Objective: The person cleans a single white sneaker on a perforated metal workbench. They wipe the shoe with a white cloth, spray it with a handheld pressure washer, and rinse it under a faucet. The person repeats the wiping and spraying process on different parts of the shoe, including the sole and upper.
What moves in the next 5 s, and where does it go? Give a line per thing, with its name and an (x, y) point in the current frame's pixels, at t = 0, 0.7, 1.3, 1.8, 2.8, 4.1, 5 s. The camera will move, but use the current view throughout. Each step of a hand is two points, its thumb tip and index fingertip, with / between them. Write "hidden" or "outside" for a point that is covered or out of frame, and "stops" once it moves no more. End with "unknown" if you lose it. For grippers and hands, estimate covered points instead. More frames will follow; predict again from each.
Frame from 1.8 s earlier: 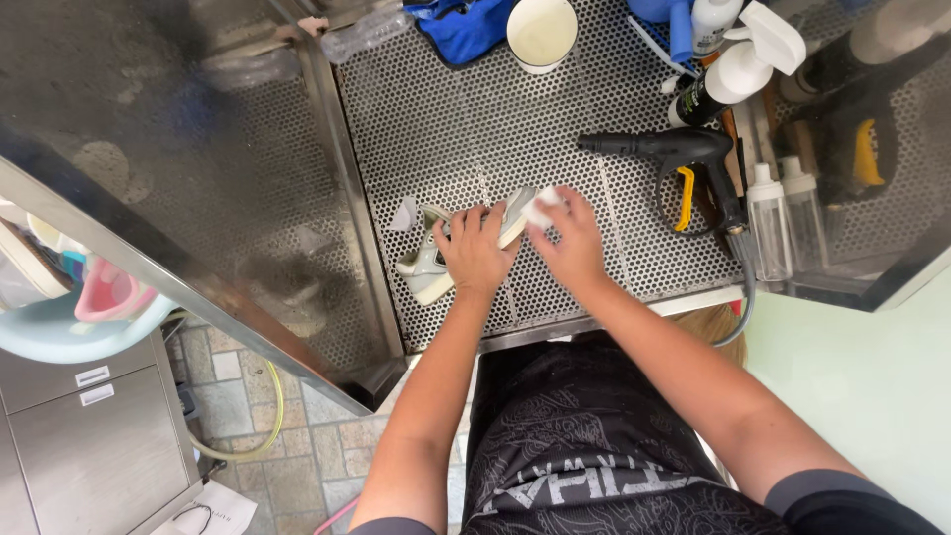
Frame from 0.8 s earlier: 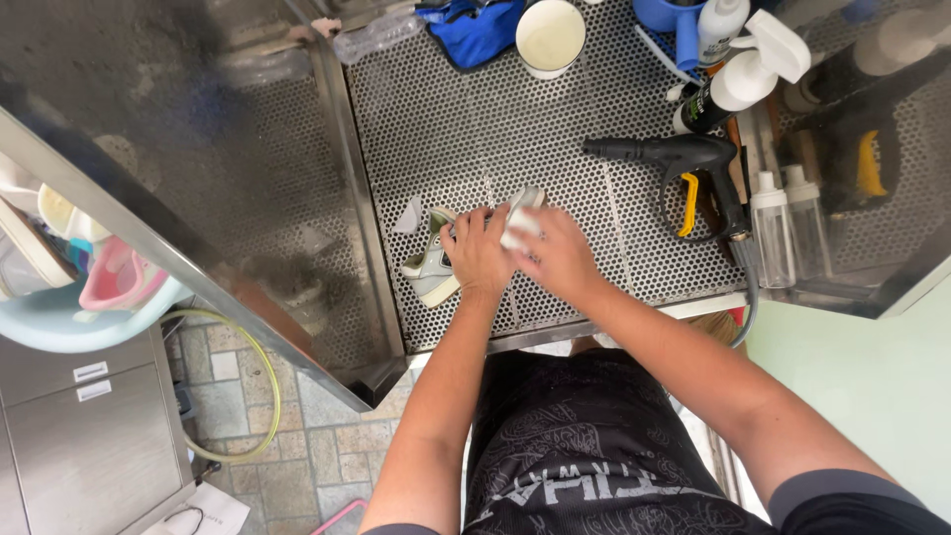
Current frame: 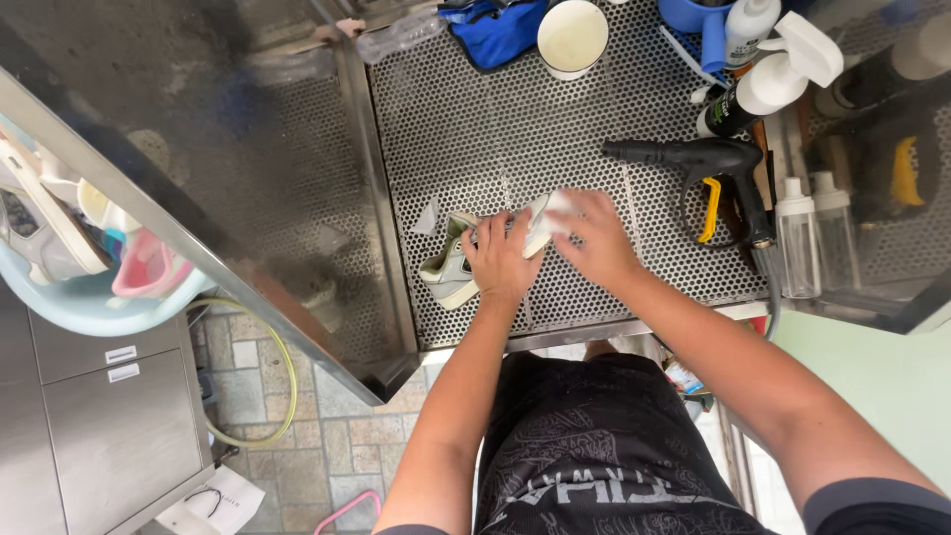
white and grey sneaker: (487, 248) (487, 251) (489, 238) (503, 242) (500, 243) (499, 250) (503, 261)
small white cleaning pad: (557, 213) (569, 190) (558, 197) (566, 199) (554, 200) (525, 215) (540, 223)
left hand: (542, 244)/(526, 211) (539, 247)/(497, 197) (503, 269)/(445, 218) (509, 281)/(452, 239) (515, 263)/(523, 261) (510, 265)/(529, 256) (538, 272)/(529, 262)
right hand: (558, 237)/(551, 219) (562, 208)/(564, 188) (546, 213)/(552, 193) (565, 203)/(568, 192) (543, 215)/(554, 196) (517, 240)/(515, 218) (544, 240)/(541, 221)

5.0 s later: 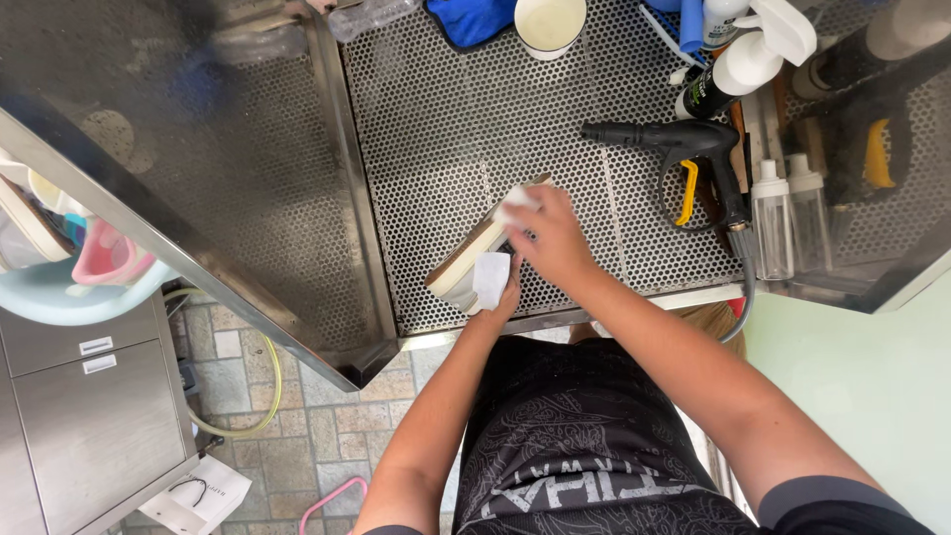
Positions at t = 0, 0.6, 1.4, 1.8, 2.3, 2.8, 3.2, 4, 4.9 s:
white and grey sneaker: (484, 248) (483, 247) (490, 250) (490, 250) (503, 210) (500, 212) (507, 214) (508, 216) (477, 220)
small white cleaning pad: (517, 207) (534, 200) (525, 255) (521, 188) (522, 242) (519, 250) (517, 159) (527, 182) (571, 165)
left hand: (520, 259)/(511, 249) (522, 258)/(508, 243) (490, 206)/(476, 201) (485, 205)/(472, 209) (492, 169)/(478, 174) (489, 174)/(478, 184) (494, 173)/(481, 182) (482, 174)/(494, 172) (455, 208)/(465, 192)
right hand: (521, 224)/(518, 205) (537, 216)/(534, 198) (519, 253)/(528, 230) (511, 188)/(528, 181) (515, 231)/(519, 219) (507, 241)/(510, 231) (503, 159)/(512, 153) (515, 180)/(521, 172) (713, 195)/(746, 147)

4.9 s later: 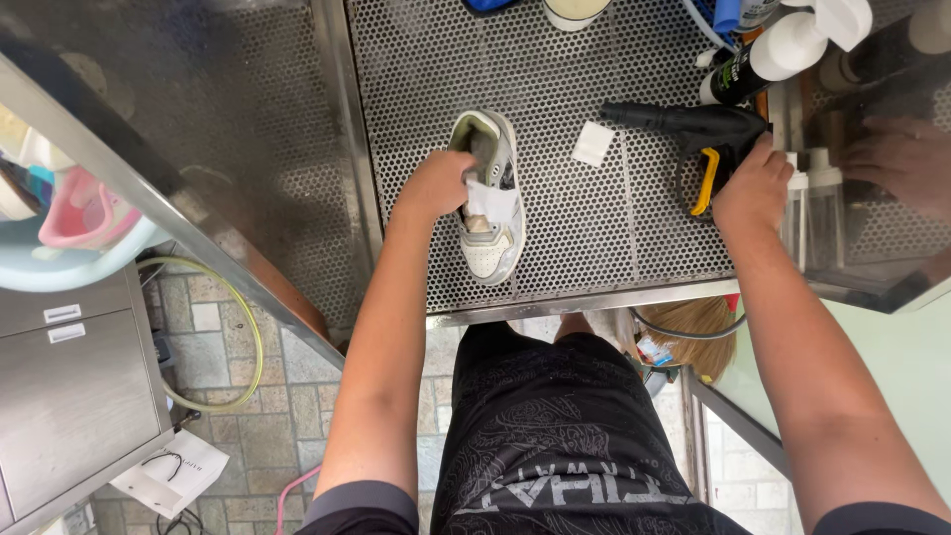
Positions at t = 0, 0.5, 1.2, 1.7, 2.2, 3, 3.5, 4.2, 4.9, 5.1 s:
white and grey sneaker: (487, 198) (488, 198) (490, 145) (488, 148) (484, 158) (497, 185) (443, 110) (481, 133) stops
black pressure washer gun with yellow trigger: (713, 129) (695, 218) (734, 261) (741, 257) (671, 268) (668, 250) (651, 265) (631, 285) stops
left hand: (465, 184)/(476, 167) (526, 192)/(482, 187) (488, 111)/(483, 106) (490, 119)/(486, 120) (503, 163)/(466, 133) (515, 232)/(514, 197) (480, 152)/(476, 132) (447, 115)/(469, 110) (433, 114)/(467, 111) (433, 112)/(468, 109)
right hand: (732, 184)/(771, 135) (687, 281)/(669, 264) (734, 296)/(716, 308) (740, 302)/(711, 302) (662, 309)/(650, 301) (654, 284)/(654, 286) (651, 296)/(648, 300) (628, 315)/(634, 321) stops

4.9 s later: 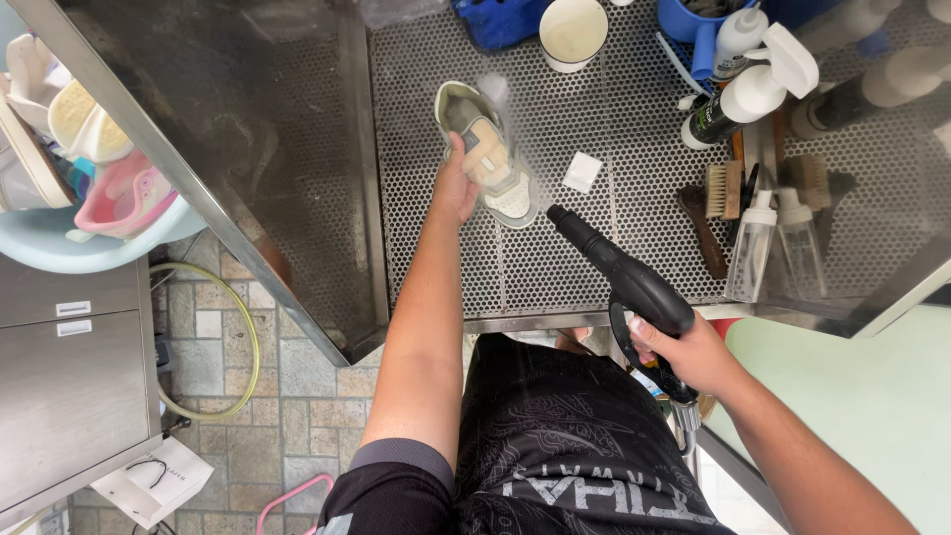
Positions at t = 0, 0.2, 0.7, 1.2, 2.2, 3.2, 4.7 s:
white and grey sneaker: (487, 155) (489, 156) (489, 157) (492, 153) (491, 156) (490, 158) (443, 224)
black pressure washer gun with yellow trigger: (642, 290) (642, 293) (653, 287) (676, 292) (679, 285) (680, 297) (671, 278)
left hand: (451, 136)/(481, 136) (452, 134)/(483, 134) (452, 134)/(483, 133) (457, 134)/(479, 123) (429, 132)/(482, 128) (506, 173)/(486, 151) (460, 188)/(460, 184)
right hand: (629, 321)/(641, 335) (632, 323)/(641, 336) (650, 322)/(641, 324) (663, 325)/(663, 333) (660, 323)/(661, 329) (663, 328)/(667, 334) (658, 312)/(660, 313)

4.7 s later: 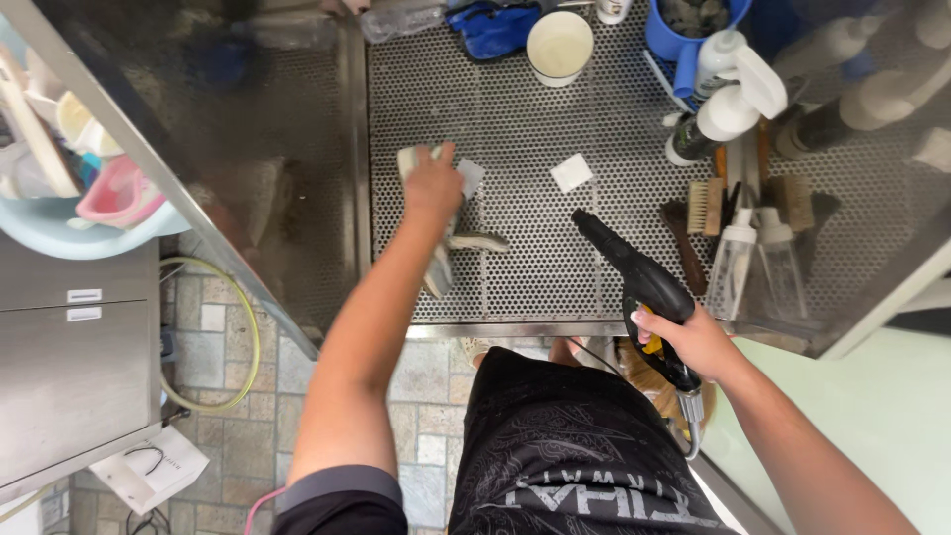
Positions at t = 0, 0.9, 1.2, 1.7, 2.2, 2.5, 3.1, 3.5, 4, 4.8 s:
white and grey sneaker: (434, 223) (436, 207) (443, 202) (446, 199) (437, 193) (454, 187) (478, 177) (487, 186) (552, 135) (514, 141)
black pressure washer gun with yellow trigger: (651, 284) (580, 255) (576, 251) (571, 252) (607, 256) (630, 262) (646, 261) (678, 231) stops
left hand: (451, 188)/(452, 185) (451, 217)/(441, 184) (461, 202)/(448, 185) (463, 199)/(452, 181) (416, 177)/(414, 167) (433, 170)/(438, 155) (465, 175)/(479, 153) (507, 205)/(524, 199) (523, 221)/(522, 211) (513, 179)/(533, 156)
right hand: (637, 317)/(640, 318) (568, 287)/(580, 296) (564, 284)/(579, 297) (558, 284)/(571, 294) (589, 289)/(595, 298) (613, 294)/(617, 299) (635, 284)/(647, 271) (532, 247)/(565, 191) (560, 219)/(566, 185) (560, 170)/(581, 135)

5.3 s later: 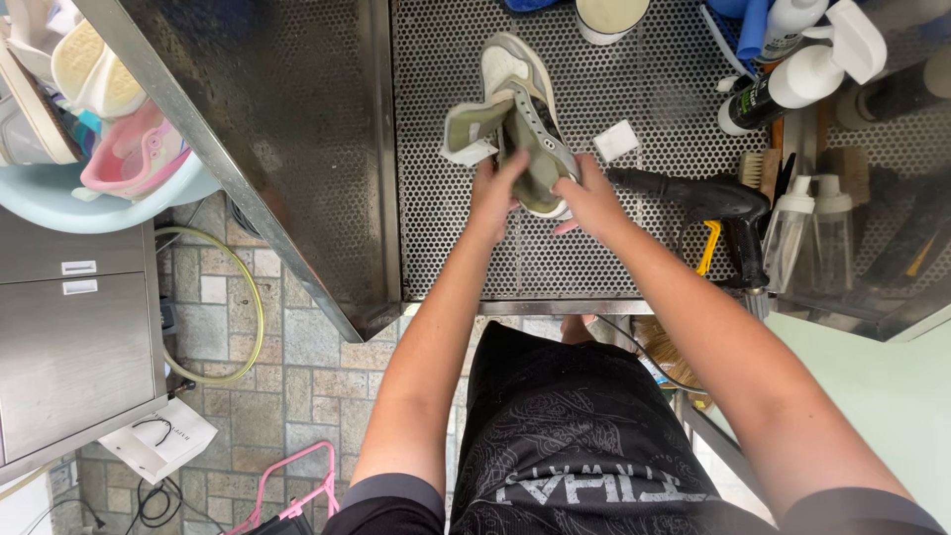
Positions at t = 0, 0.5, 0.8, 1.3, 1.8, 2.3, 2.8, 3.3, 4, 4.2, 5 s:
white and grey sneaker: (523, 128) (487, 138) (495, 129) (500, 146) (480, 123) (441, 110) stops
black pressure washer gun with yellow trigger: (716, 202) (703, 196) (723, 199) (693, 190) (687, 185) (685, 166) (647, 143) (636, 135) (631, 137) (628, 139) (614, 163)
left hand: (503, 161)/(508, 151) (503, 167)/(477, 162) (451, 150)/(413, 92) (476, 153)/(476, 131) (473, 122)/(461, 87) (466, 134)/(447, 101) stops
right hand: (556, 186)/(564, 163) (705, 218)/(756, 179) (720, 231)/(778, 201) (677, 237)/(663, 214) (658, 253)/(652, 230) (655, 217)/(657, 221) (616, 197)/(624, 203) (606, 191)/(610, 193) (602, 193)/(610, 193) (601, 195)/(609, 192) (591, 210)/(601, 210)

